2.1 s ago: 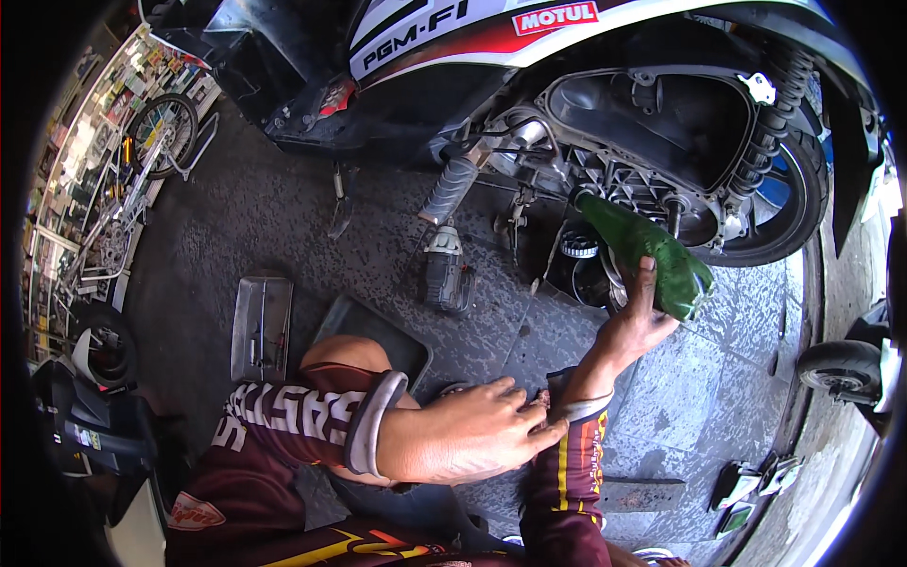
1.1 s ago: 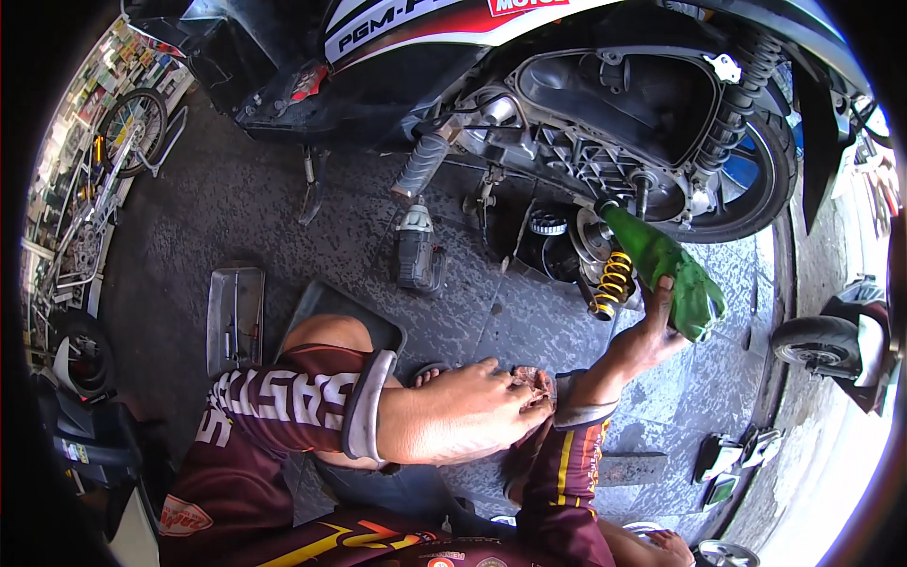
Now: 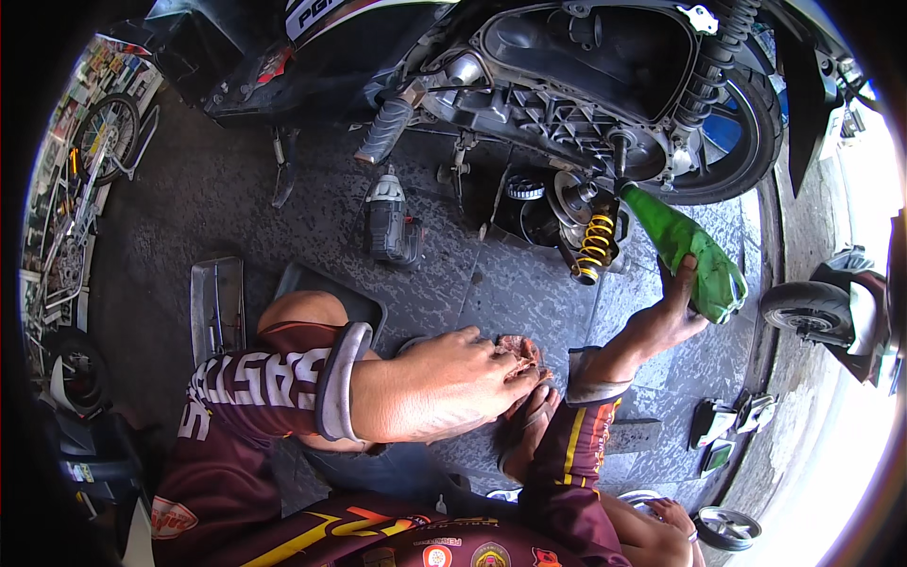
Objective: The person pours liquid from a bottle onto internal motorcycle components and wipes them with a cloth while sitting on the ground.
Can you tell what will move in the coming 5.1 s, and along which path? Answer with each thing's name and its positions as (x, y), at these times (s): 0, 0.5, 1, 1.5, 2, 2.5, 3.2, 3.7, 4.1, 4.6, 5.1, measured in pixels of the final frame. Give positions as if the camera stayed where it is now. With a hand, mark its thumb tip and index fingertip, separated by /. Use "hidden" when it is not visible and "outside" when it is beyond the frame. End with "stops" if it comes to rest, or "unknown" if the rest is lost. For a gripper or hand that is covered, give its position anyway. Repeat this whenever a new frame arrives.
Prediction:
green plastic bottle: (689, 252) (710, 264) (699, 249) (697, 253) (711, 294) (717, 279) (711, 226) (730, 267) (664, 300) (520, 243) (514, 237)
left hand: (471, 421)/(533, 365) (473, 421)/(534, 365) (476, 420)/(531, 367) (477, 421)/(532, 366) (475, 419)/(533, 364) (482, 418)/(532, 367) (479, 408)/(523, 368) (475, 410)/(520, 366) (572, 337)/(566, 280) (542, 255)/(525, 260) (542, 241)/(524, 244)
right hand: (692, 260)/(707, 261) (716, 275)/(731, 279) (704, 260)/(721, 264) (699, 263)/(719, 266) (722, 308)/(731, 310) (730, 297)/(741, 297) (700, 222)/(729, 224) (737, 272)/(758, 285) (653, 313)/(685, 311) (545, 289)/(594, 281) (561, 243)/(569, 240)

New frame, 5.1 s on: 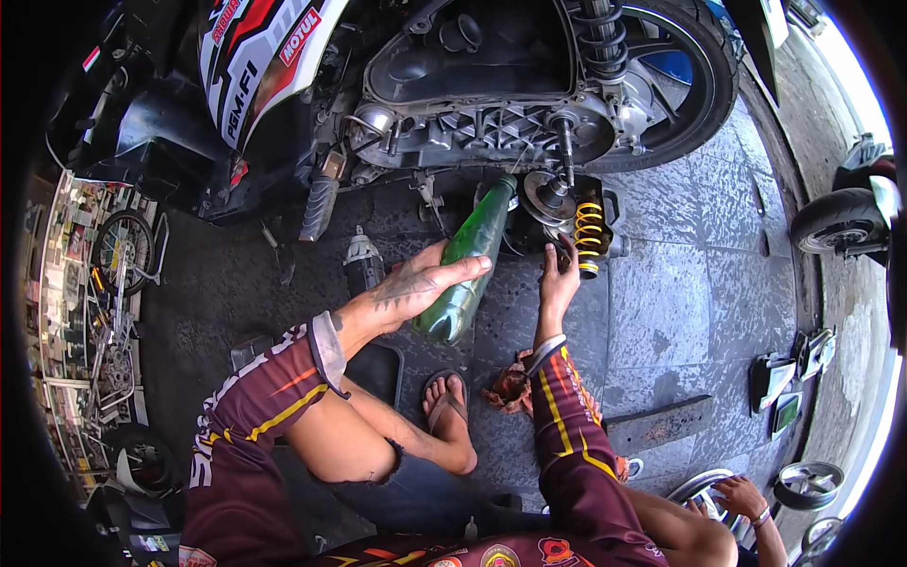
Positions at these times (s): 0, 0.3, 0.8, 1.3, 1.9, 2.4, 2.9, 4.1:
green plastic bottle: (466, 264) (462, 270) (450, 260) (448, 265) (454, 271) (453, 269) (437, 253) (446, 264)
small dark cleaning brush: (553, 247) (584, 230) (555, 185) (552, 164) (602, 179) (591, 200) (517, 155) (564, 184)
left hand: (487, 260)/(486, 265) (482, 268)/(477, 273) (469, 256)/(474, 256) (470, 264)/(470, 262) (471, 265)/(467, 259) (474, 263)/(469, 265) (460, 244)/(465, 244) (466, 254)/(468, 255)
right hand: (549, 245)/(559, 239) (591, 233)/(588, 232) (570, 199)/(564, 193) (561, 173)/(565, 177) (605, 168)/(595, 178) (602, 188)/(593, 196) (502, 154)/(499, 153) (553, 165)/(552, 169)

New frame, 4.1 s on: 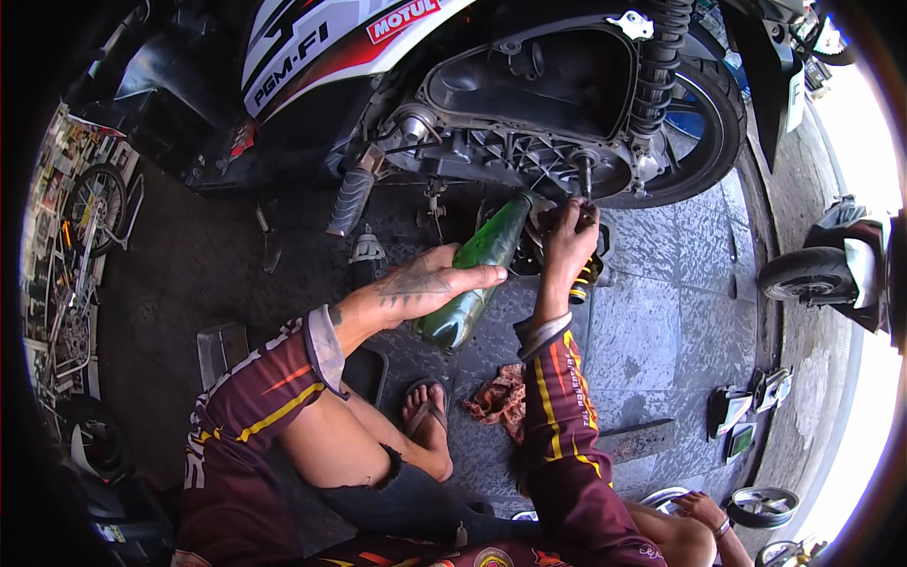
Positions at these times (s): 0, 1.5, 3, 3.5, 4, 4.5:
green plastic bottle: (475, 276) (476, 279) (490, 276) (485, 292) (446, 266) (465, 270)
small dark cleaning brush: (578, 214) (595, 235) (570, 258) (537, 282) (523, 267) (524, 272)
left hand: (505, 271)/(491, 270) (504, 280)/(487, 275) (518, 278)/(509, 276) (509, 277)/(505, 298) (443, 228)/(458, 252) (458, 229)/(480, 252)
right hand: (574, 195)/(570, 198) (599, 222)/(588, 225) (573, 264)/(575, 264) (526, 284)/(537, 275) (523, 289)/(560, 268) (453, 254)/(487, 215)

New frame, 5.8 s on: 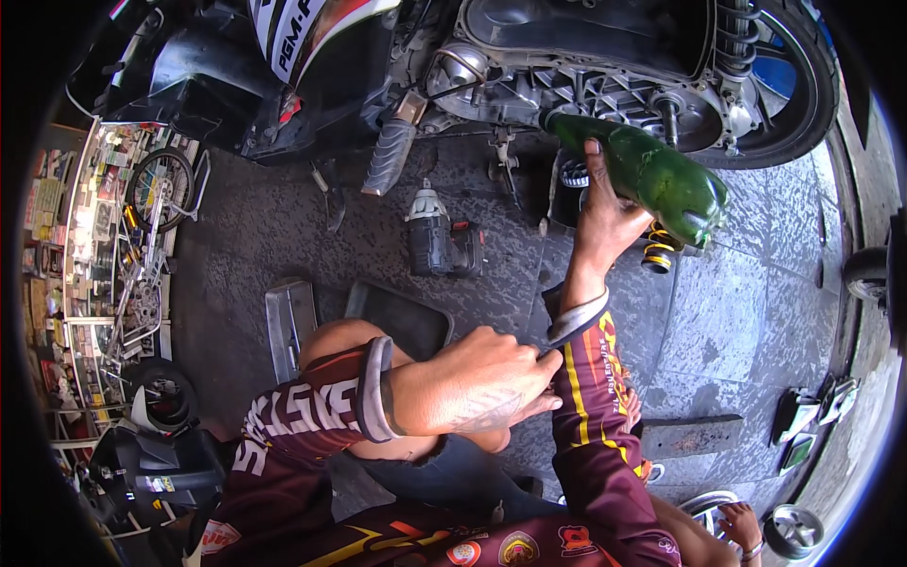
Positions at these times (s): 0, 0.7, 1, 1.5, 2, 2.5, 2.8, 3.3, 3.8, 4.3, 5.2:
green plastic bottle: (646, 176) (691, 221) (701, 223) (736, 229) (758, 228) (723, 197) (721, 194) (763, 213) (751, 202) (729, 186) (777, 223)
left hand: (542, 398)/(531, 363) (552, 403)/(534, 365) (549, 402)/(535, 361) (534, 425)/(524, 367) (540, 406)/(530, 366) (542, 397)/(533, 354) (546, 399)/(533, 357) (538, 401)/(527, 360) stops
right hand: (584, 143)/(626, 140) (653, 183)/(674, 188) (665, 189)/(687, 195) (697, 191)/(722, 198) (712, 193)/(741, 197) (669, 169)/(711, 168) (668, 166)/(709, 165) (709, 169)/(740, 172) (691, 162)/(728, 159) (666, 151)/(711, 148) (731, 188)/(765, 189)

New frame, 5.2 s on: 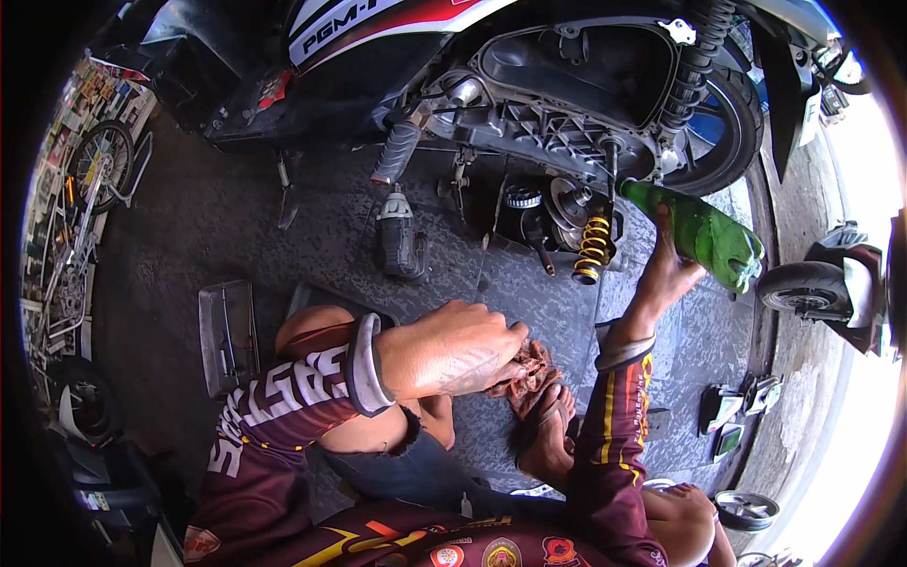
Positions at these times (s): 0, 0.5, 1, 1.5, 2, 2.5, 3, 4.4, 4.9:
green plastic bottle: (696, 234) (710, 256) (696, 259) (677, 304) (546, 307) (533, 242) (450, 185) (466, 254) (486, 246)
small dark cleaning brush: (540, 248) (540, 248) (540, 248) (540, 248) (540, 248) (536, 258) (585, 228) (578, 253) (595, 231)
left hand: (512, 370)/(499, 339) (510, 369)/(500, 339) (511, 369)/(497, 338) (557, 354)/(533, 321) (570, 325)/(557, 300) (550, 289)/(531, 229) (485, 253)/(455, 185) (488, 265)/(460, 244) (509, 267)/(479, 234)
right hand: (661, 208)/(687, 210) (685, 232)/(703, 237) (683, 238)/(687, 238) (670, 298)/(685, 281) (525, 304)/(574, 272) (524, 266)/(554, 254) (583, 229)/(583, 231) (584, 253)/(581, 245) (607, 236)/(603, 234)

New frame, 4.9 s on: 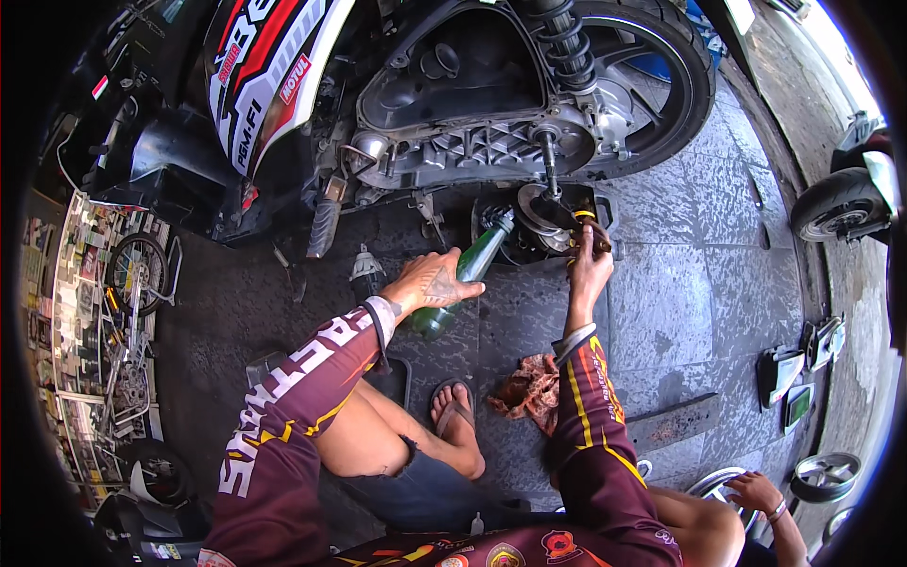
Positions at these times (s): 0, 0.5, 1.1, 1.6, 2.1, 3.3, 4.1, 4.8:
green plastic bottle: (459, 276) (455, 281) (370, 334) (366, 365) (368, 355) (371, 335) (495, 366) (509, 372)
small dark cleaning brush: (578, 227) (579, 251) (455, 163) (561, 204) (431, 177) (567, 306) hidden hidden
stained reddish-brown rag: (527, 390) (527, 390) (527, 390) (527, 390) (527, 390) (527, 390) (627, 344) (659, 395)
left hand: (483, 291)/(454, 266) (470, 298)/(459, 263) (393, 365)/(375, 319) (387, 389)/(370, 340) (389, 383)/(372, 332) (403, 374)/(388, 342) (492, 392)/(492, 357) (514, 391)/(524, 357)
right hand: (588, 229)/(587, 226) (590, 250)/(584, 244) (441, 165)/(453, 160) (551, 219)/(561, 206) (436, 179)/(446, 169) (556, 308)/(570, 303) (676, 312)/(675, 301) (745, 344)/(741, 339)

